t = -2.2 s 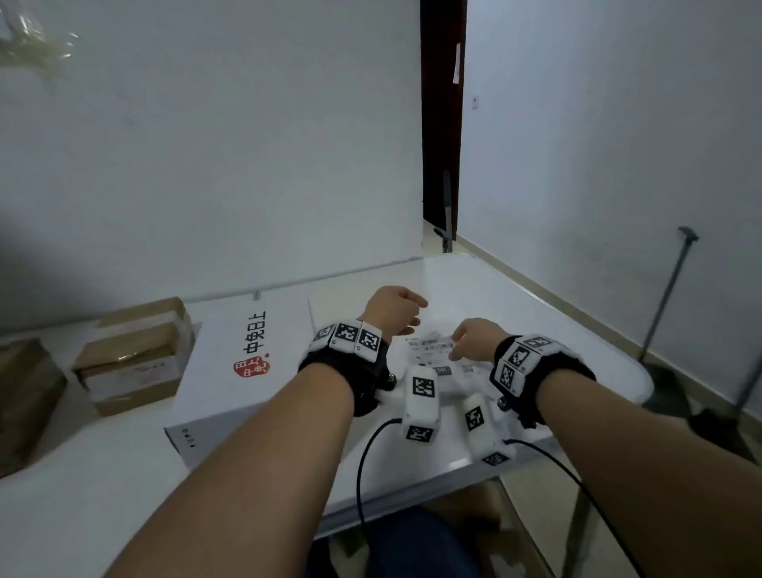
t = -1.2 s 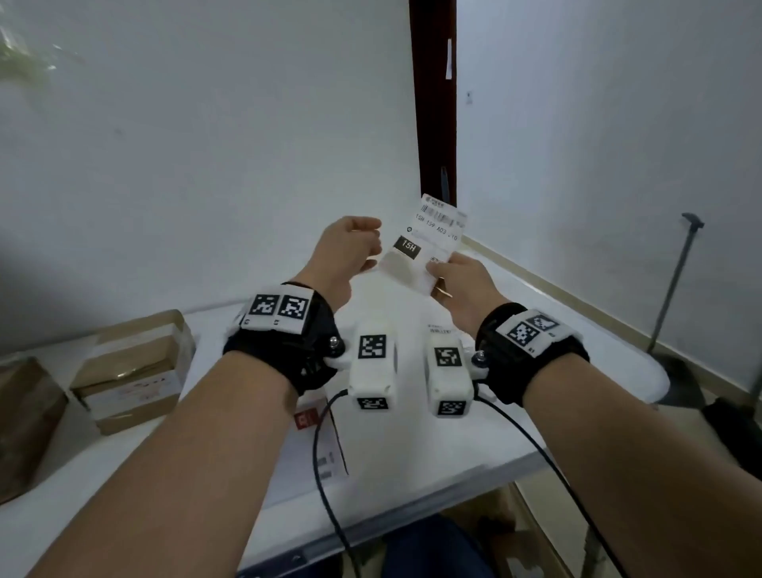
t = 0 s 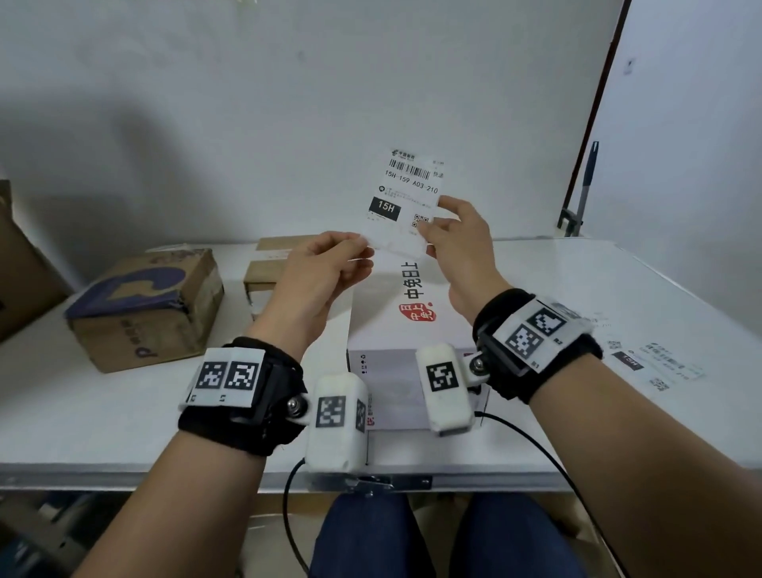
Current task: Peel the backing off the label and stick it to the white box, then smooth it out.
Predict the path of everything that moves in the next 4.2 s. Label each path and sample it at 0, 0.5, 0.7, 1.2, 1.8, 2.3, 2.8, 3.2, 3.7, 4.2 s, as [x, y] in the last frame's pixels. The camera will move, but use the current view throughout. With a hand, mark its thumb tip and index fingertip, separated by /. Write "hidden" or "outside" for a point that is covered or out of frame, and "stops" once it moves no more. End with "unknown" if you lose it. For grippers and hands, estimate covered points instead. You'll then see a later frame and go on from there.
white shipping label: [404, 203] [404, 257] [404, 258] [403, 254] [414, 243] [411, 245] [419, 239] [420, 243] [428, 242] [413, 242]
white label backing paper: hidden hidden hidden hidden hidden hidden hidden hidden [392, 248] [341, 263]
left hand: [364, 242]/[366, 243] [389, 244]/[395, 249] [391, 246]/[397, 252] [396, 249]/[400, 252] [402, 246]/[400, 249] [393, 249]/[407, 241] [406, 247]/[404, 228] [406, 247]/[414, 235] [373, 258]/[382, 238] [304, 279]/[313, 261]
right hand: [422, 222]/[436, 199] [394, 237]/[387, 236] [396, 242]/[389, 239] [406, 236]/[402, 239] [431, 221]/[425, 227] [426, 225]/[410, 229] [432, 241]/[420, 232] [429, 234]/[427, 228] [442, 242]/[437, 226] [453, 239]/[449, 219]

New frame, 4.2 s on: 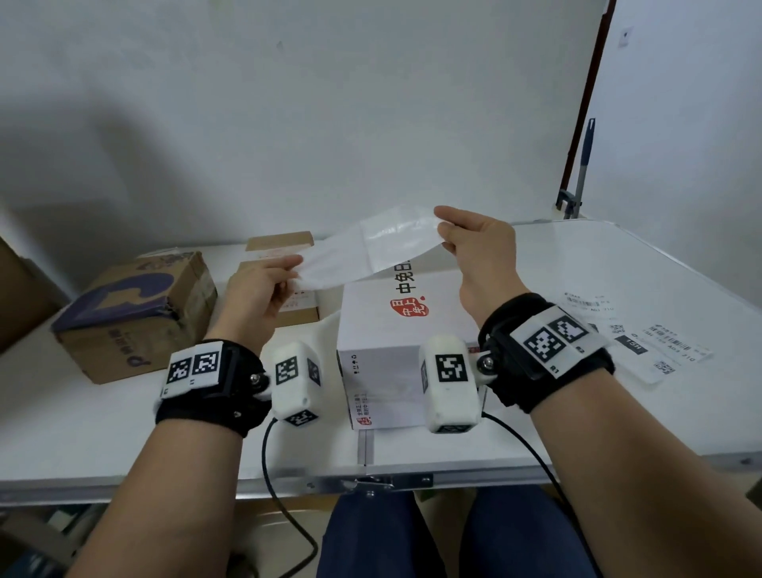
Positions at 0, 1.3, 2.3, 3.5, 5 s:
white shipping label: [402, 235] [397, 233] [385, 260] [386, 283] [390, 280]
left hand: [293, 279]/[300, 259] [399, 226]/[405, 220] [384, 242]/[384, 233] [384, 256]/[386, 258] [387, 254]/[388, 256]
right hand: [443, 229]/[439, 208] [433, 227]/[409, 237] [413, 263]/[386, 262] [412, 300]/[386, 291] [392, 304]/[385, 294]

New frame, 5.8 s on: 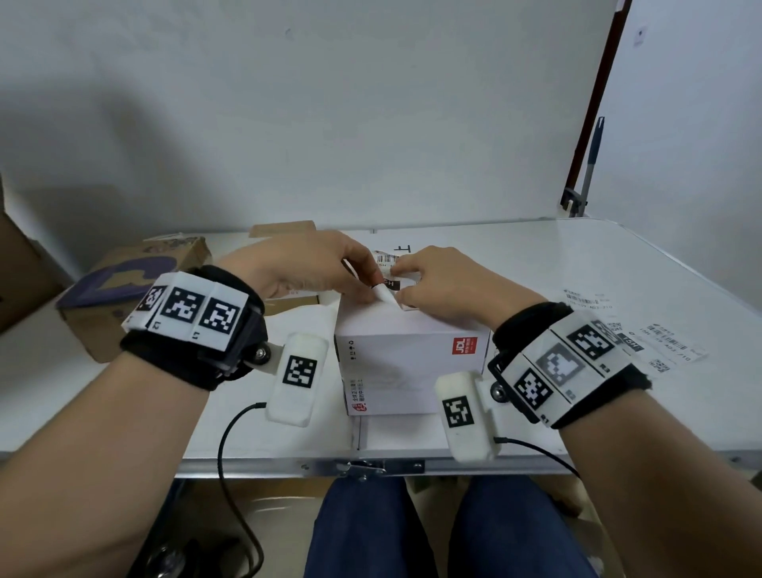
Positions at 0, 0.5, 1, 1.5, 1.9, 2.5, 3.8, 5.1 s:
white shipping label: [388, 277] [399, 279] [390, 281] [406, 276] [407, 273] hidden [418, 271] [454, 258]
white box with red logos: [411, 334] [411, 334] [411, 334] [409, 331] [397, 326] [401, 328] [408, 326] [440, 311]
left hand: [380, 298]/[383, 289] [389, 275]/[394, 270] [362, 296]/[376, 299] [408, 339]/[421, 292] [391, 319]/[419, 292] [408, 296]/[391, 283] [409, 303]/[400, 283] [443, 285]/[438, 274]
right hand: [397, 292]/[387, 273] [399, 287]/[396, 295] [423, 288]/[406, 278] [446, 272]/[407, 271] [429, 268]/[394, 272] [394, 261]/[384, 244] [429, 253]/[431, 235] [475, 242]/[492, 229]

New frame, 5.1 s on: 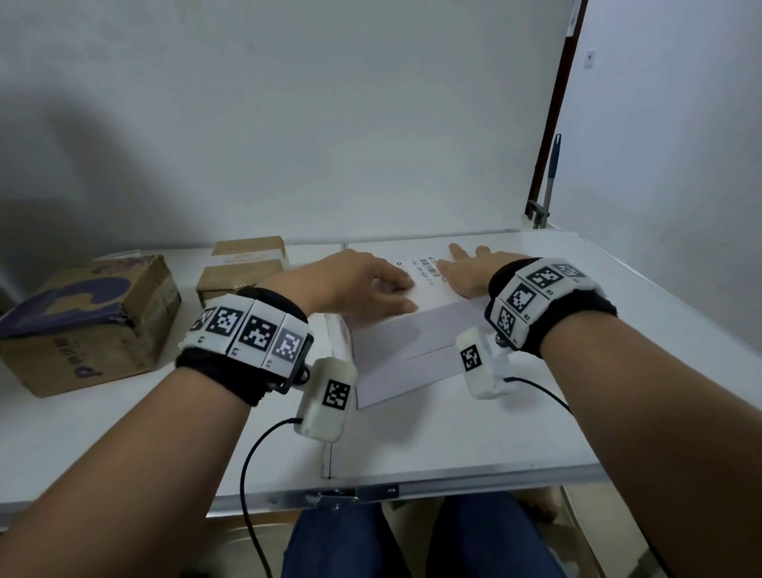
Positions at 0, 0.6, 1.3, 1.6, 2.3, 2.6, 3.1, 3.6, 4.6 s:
white shipping label: [423, 274] [388, 279] [407, 283] [406, 283] [423, 280] [414, 279] [404, 274] [402, 277] [394, 277]
left hand: [412, 302]/[407, 291] [400, 330]/[409, 296] [411, 331]/[412, 298] [413, 332]/[411, 296] [413, 333]/[413, 295] [410, 327]/[414, 293] [395, 269]/[400, 268] [335, 293]/[355, 263] [374, 331]/[346, 293]
right hand: [443, 258]/[459, 244] [393, 267]/[396, 248] [413, 259]/[426, 246] [416, 260]/[427, 244] [454, 252]/[471, 238] [429, 269]/[437, 251] [411, 260]/[415, 240] [417, 265]/[420, 244] [385, 284]/[394, 261]

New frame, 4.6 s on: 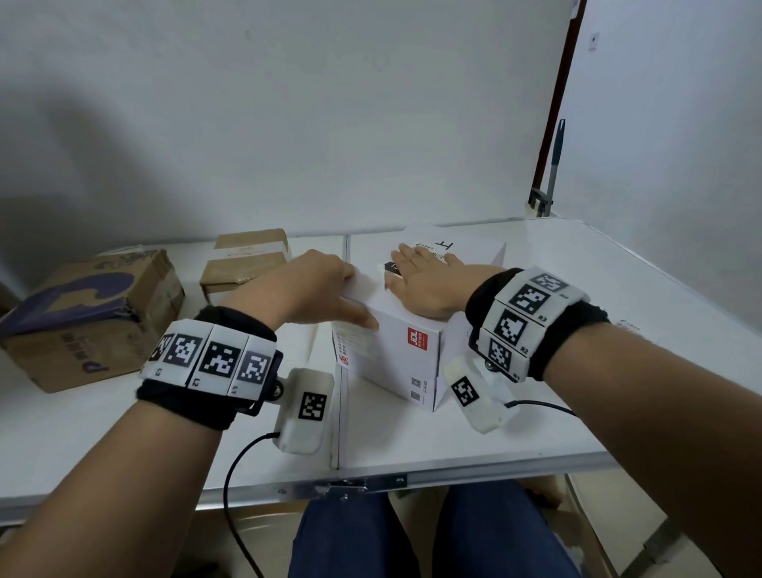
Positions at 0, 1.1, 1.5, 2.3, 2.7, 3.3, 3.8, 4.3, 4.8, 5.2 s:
white shipping label: [399, 267] [413, 254] [406, 254] [417, 247] [417, 252] [385, 204] stops
white box with red logos: [411, 324] [416, 311] [422, 303] [416, 308] [417, 304] [428, 309] [431, 307] [420, 287] [406, 262] [390, 235]
left hand: [380, 322]/[350, 284] [399, 318]/[352, 292] [398, 315]/[371, 258] [400, 317]/[378, 268] [382, 309]/[373, 265] [370, 305]/[368, 260] [381, 305]/[371, 257] [379, 286]/[363, 245] [378, 261]/[354, 228] [355, 228]/[348, 224]
right hand: [390, 274]/[398, 251] [388, 300]/[398, 270] [421, 250]/[422, 242] [375, 264]/[385, 245] [354, 281]/[373, 256] [358, 302]/[373, 271] [377, 303]/[374, 293] [379, 280]/[368, 269] [372, 242]/[362, 251] [364, 222]/[353, 226]

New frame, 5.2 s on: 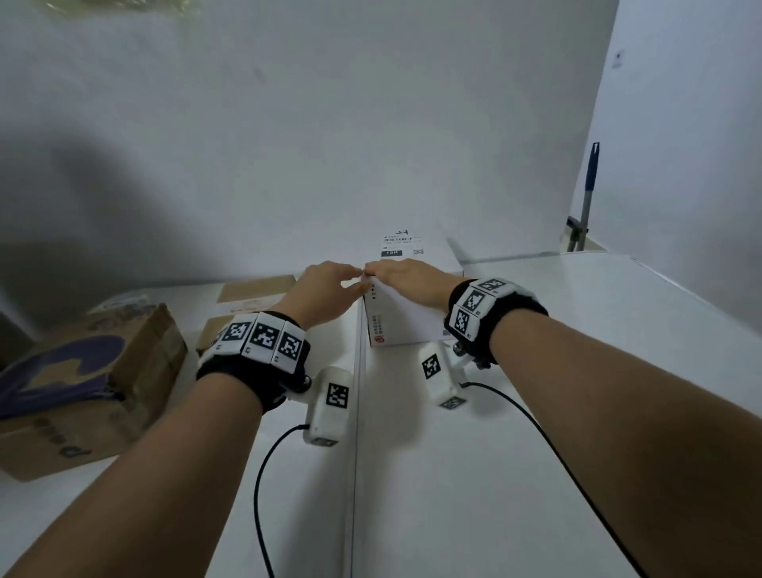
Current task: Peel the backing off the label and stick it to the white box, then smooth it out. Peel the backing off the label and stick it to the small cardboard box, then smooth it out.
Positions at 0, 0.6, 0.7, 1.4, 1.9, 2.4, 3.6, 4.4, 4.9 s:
white shipping label: hidden hidden hidden [604, 391] [489, 313] [371, 316] [337, 296] [333, 290] [328, 291]
small taped cardboard box: [244, 310] [244, 310] [244, 310] [244, 310] [244, 310] [244, 310] [287, 368] [288, 378] [288, 378]
left hand: [370, 280]/[362, 273] [409, 282]/[418, 290] [445, 298]/[453, 306] [525, 346]/[532, 353] [432, 317]/[441, 334] [332, 361]/[336, 364] [306, 347]/[324, 342] [279, 327]/[293, 332] [293, 336]/[302, 339]
right hand: [381, 274]/[368, 276] [504, 292]/[482, 295] [540, 310]/[516, 315] [631, 380]/[635, 359] [515, 297]/[514, 293] [394, 304]/[396, 297] [361, 307]/[354, 299] [356, 295]/[352, 289] [356, 291]/[354, 283]

